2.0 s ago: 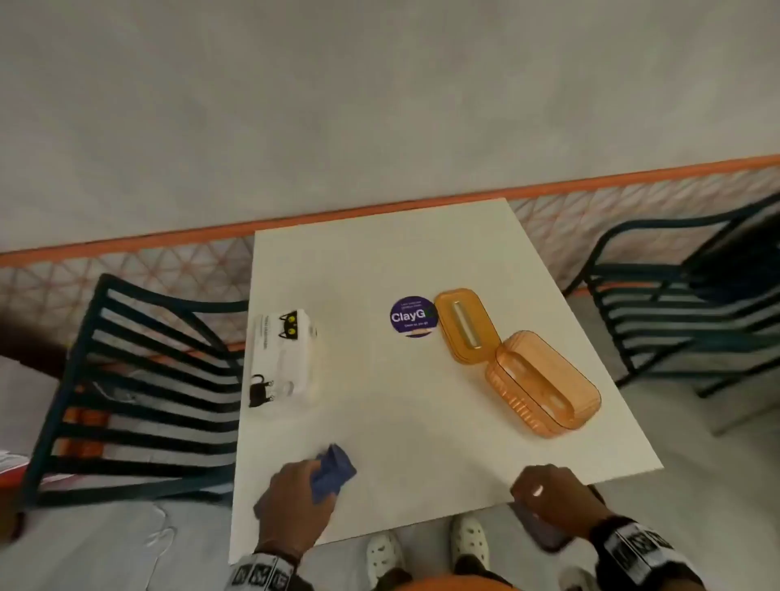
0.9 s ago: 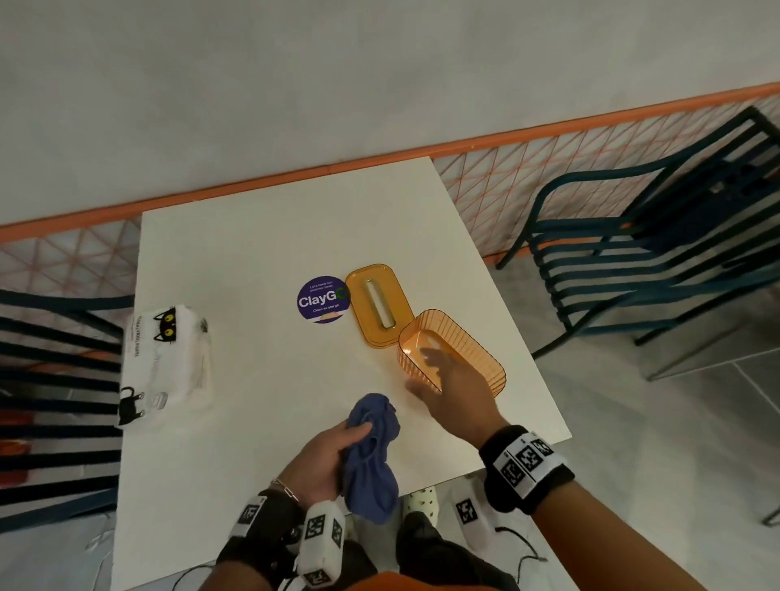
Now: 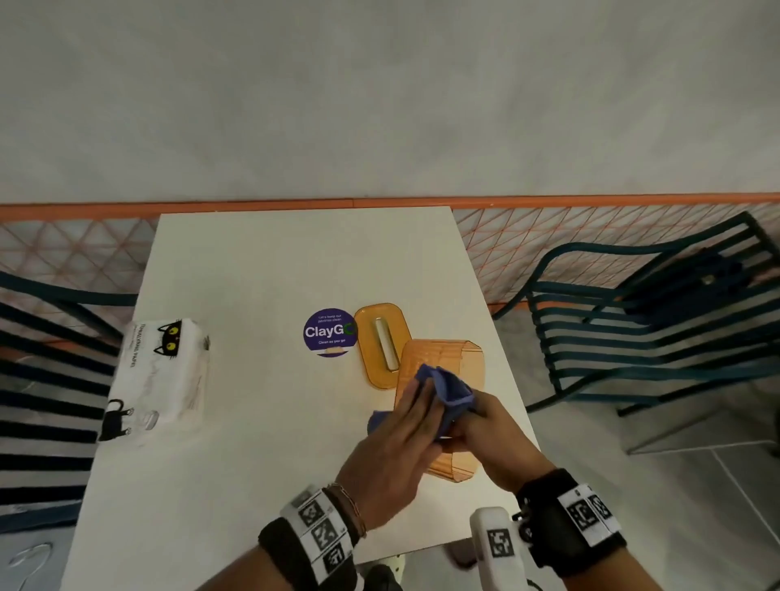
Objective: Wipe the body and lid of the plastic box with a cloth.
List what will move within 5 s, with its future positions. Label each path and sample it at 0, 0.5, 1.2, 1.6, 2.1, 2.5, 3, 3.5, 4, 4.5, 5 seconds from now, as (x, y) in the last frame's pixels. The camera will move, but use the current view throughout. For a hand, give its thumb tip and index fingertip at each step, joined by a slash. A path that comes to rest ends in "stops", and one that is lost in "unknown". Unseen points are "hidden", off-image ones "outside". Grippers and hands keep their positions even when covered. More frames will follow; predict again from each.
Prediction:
blue cloth: (433, 400) (400, 373) (390, 356) (384, 355) (377, 382) (396, 366) (323, 418) (350, 425) (274, 437) (441, 367) (387, 361)
ribbed orange plastic box: (440, 405) (416, 377) (424, 348) (437, 341) (425, 346) (428, 347) (433, 375) (401, 389) (432, 363) (435, 376) (425, 379)
left hand: (441, 448)/(445, 393) (426, 410)/(431, 362) (396, 392)/(403, 352) (394, 386)/(400, 349) (402, 415)/(416, 383) (422, 403)/(435, 368) (342, 354)/(335, 322) (414, 469)/(364, 361) (314, 401)/(291, 345) (446, 388)/(461, 345) (391, 341)/(398, 302)
right hand: (449, 412)/(427, 397) (433, 401)/(405, 388) (431, 374)/(412, 349) (435, 362)/(421, 340) (433, 392)/(421, 364) (431, 411)/(415, 371) (474, 409)/(439, 406) (412, 455)/(443, 363) (402, 426)/(469, 342) (395, 430)/(440, 335) (398, 450)/(436, 358)

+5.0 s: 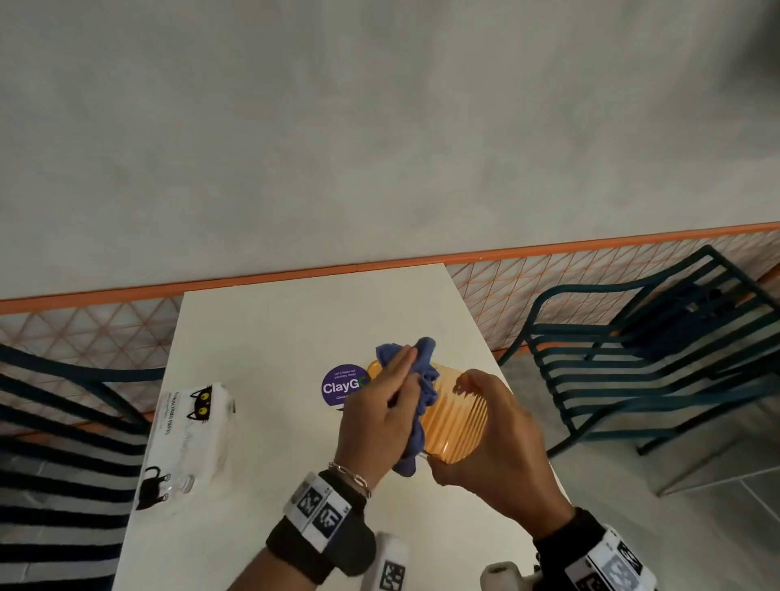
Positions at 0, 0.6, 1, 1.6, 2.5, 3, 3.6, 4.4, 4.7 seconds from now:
blue cloth: (412, 396) (424, 401) (340, 451) (392, 484) (371, 374) (386, 363) (435, 410) (397, 492) (371, 500)
ribbed orange plastic box: (445, 412) (451, 429) (449, 374) (413, 397) (433, 380) (437, 404) (397, 396) (382, 370) (394, 387)
left hand: (414, 378)/(416, 344) (424, 421)/(435, 389) (311, 416)/(327, 405) (385, 423)/(418, 427) (380, 362)/(355, 317) (392, 357)/(390, 326) (445, 419)/(452, 374) (400, 438)/(424, 436) (402, 465)/(395, 433)
right hand: (431, 474)/(454, 389) (432, 492)/(458, 397) (437, 445)/(490, 358) (426, 492)/(466, 370) (417, 443)/(454, 357) (433, 473)/(455, 384) (415, 473)/(439, 381) (413, 420)/(442, 372) (438, 444)/(460, 355)

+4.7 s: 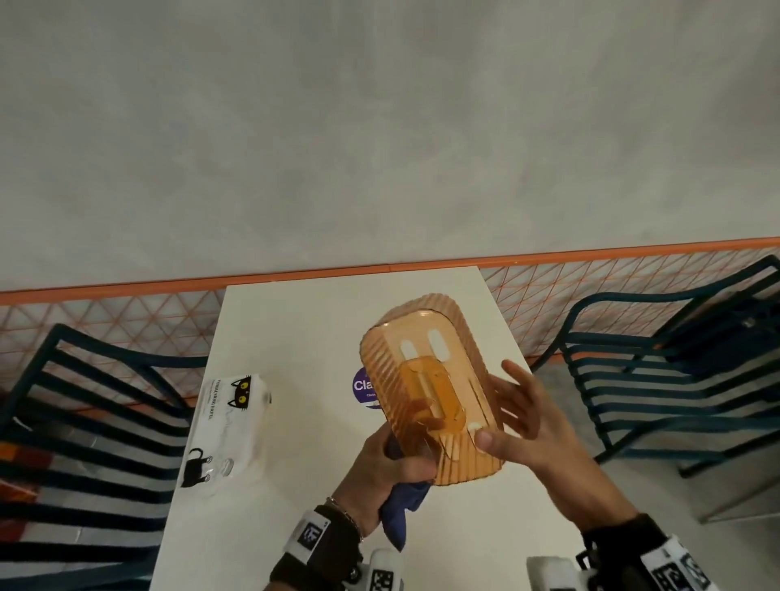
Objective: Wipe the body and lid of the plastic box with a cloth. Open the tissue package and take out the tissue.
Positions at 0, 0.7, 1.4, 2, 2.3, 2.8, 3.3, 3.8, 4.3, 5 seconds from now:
blue cloth: (403, 497) (456, 393) (404, 396) (394, 434) (393, 443) (407, 407) (365, 483) (242, 582) (230, 570) (230, 570)
ribbed orange plastic box: (430, 388) (448, 394) (460, 404) (453, 370) (429, 372) (445, 377) (441, 477) (410, 478) (387, 481) (346, 486)
left hand: (436, 466)/(428, 433) (470, 398)/(472, 333) (407, 368)/(420, 352) (379, 390)/(413, 388) (380, 395)/(413, 398) (425, 394)/(430, 381) (366, 436)/(374, 451) (269, 563)/(235, 553) (344, 509)/(325, 491) (282, 495)/(279, 475)
right hand: (476, 447)/(499, 360) (437, 453)/(457, 376) (452, 468)/(487, 373) (426, 437)/(493, 369) (465, 405)/(469, 416) (440, 404)/(430, 415) (450, 475)/(437, 479) (421, 497)/(411, 500) (368, 531)/(353, 531) (387, 474)/(387, 486)

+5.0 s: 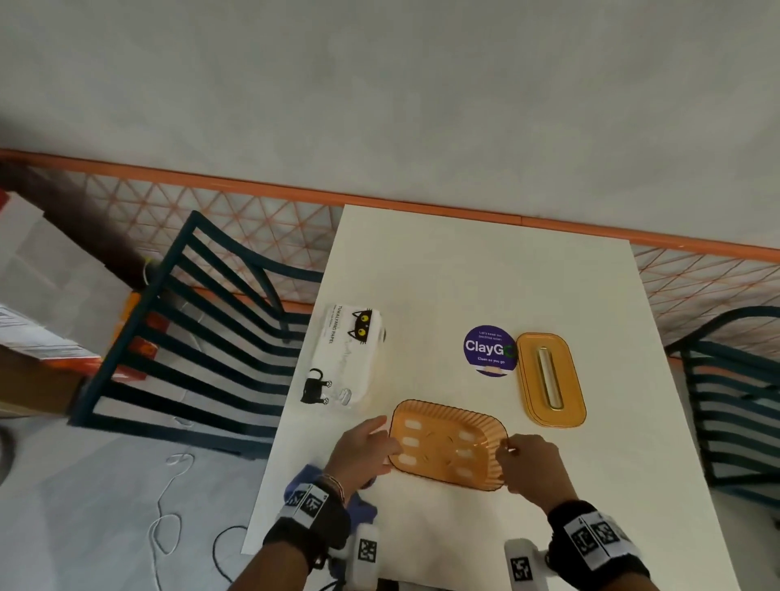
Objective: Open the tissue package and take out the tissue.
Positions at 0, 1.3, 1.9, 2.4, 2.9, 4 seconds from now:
cat-print tissue package: (344, 356) (336, 358) (317, 358) (341, 364) (347, 354) (344, 355)
left hand: (399, 442)/(391, 418) (275, 375)/(288, 375) (286, 394)/(288, 391) (296, 389)/(300, 400) (318, 347)/(314, 347) (324, 378)/(321, 387)
right hand: (502, 452)/(498, 463) (336, 318)/(320, 310) (319, 308)/(323, 311) (330, 305)/(333, 295) (358, 314)/(360, 303) (357, 332)/(365, 313)

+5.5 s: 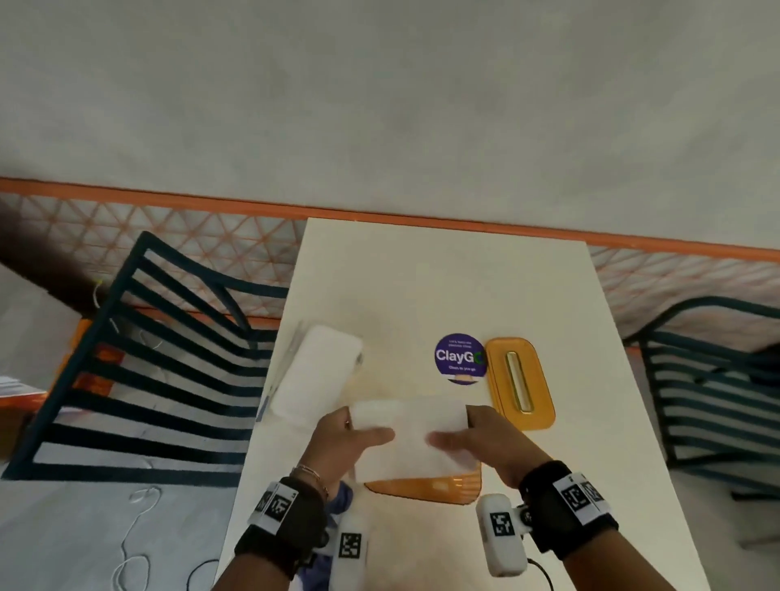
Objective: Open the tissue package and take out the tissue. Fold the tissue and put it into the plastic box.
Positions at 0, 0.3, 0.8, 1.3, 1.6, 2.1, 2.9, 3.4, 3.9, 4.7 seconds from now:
white tissue stack: (412, 437) (429, 460) (425, 459) (420, 462) (414, 463) (414, 463) (414, 463) (414, 463) hidden hidden
white tissue stack: (316, 374) (316, 374) (316, 374) (316, 374) (316, 374) (323, 372) (322, 372) (351, 405) (420, 452) (420, 463)
left hand: (396, 437)/(383, 419) (402, 451)/(383, 426) (397, 449)/(380, 429) (395, 464)/(405, 456) (379, 404)/(382, 397) (322, 402)/(282, 383) (323, 396)/(310, 386) (344, 426)/(339, 397) (397, 446)/(385, 424) (392, 458)/(405, 442)
right hand: (429, 440)/(429, 425) (448, 468)/(464, 462) (447, 463)/(468, 443) (446, 473)/(438, 456) (446, 438)/(441, 423) (439, 421)/(433, 418) (443, 422)/(436, 415) (387, 425)/(404, 371) (453, 453)/(457, 449) (451, 459)/(442, 437)

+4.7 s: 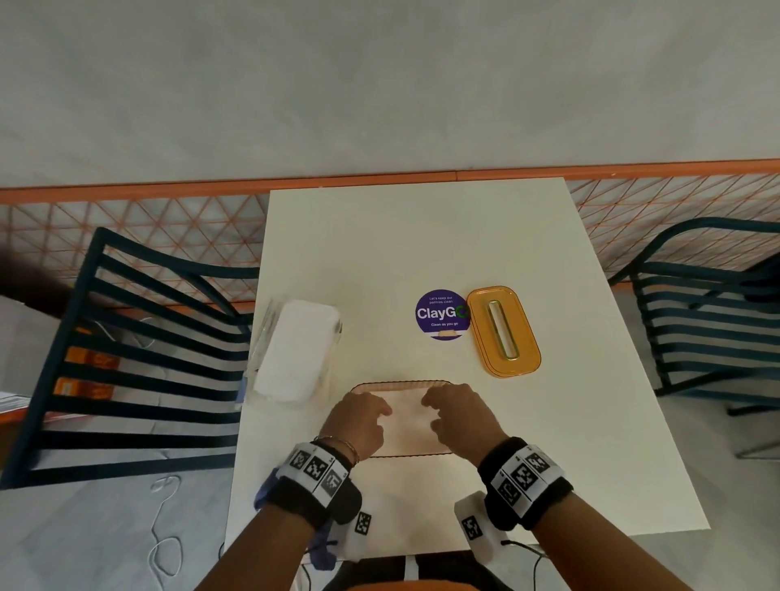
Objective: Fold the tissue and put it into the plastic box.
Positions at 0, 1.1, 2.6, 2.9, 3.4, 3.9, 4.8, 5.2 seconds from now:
white tissue stack: (296, 350) (292, 344) (474, 401) (588, 469) (610, 486) (605, 486) (416, 429) (403, 423)
left hand: (377, 419)/(389, 403) (300, 373)/(269, 367) (446, 424)/(438, 398) (537, 482)/(536, 470) (550, 496)/(541, 459) (530, 480)/(537, 465) (374, 415)/(371, 408) (376, 415)/(378, 402)
right hand: (436, 413)/(425, 394) (422, 382)/(417, 379) (487, 408)/(485, 386) (578, 462)/(574, 447) (582, 481)/(588, 450) (587, 480)/(586, 469) (439, 413)/(451, 416) (433, 416)/(445, 399)

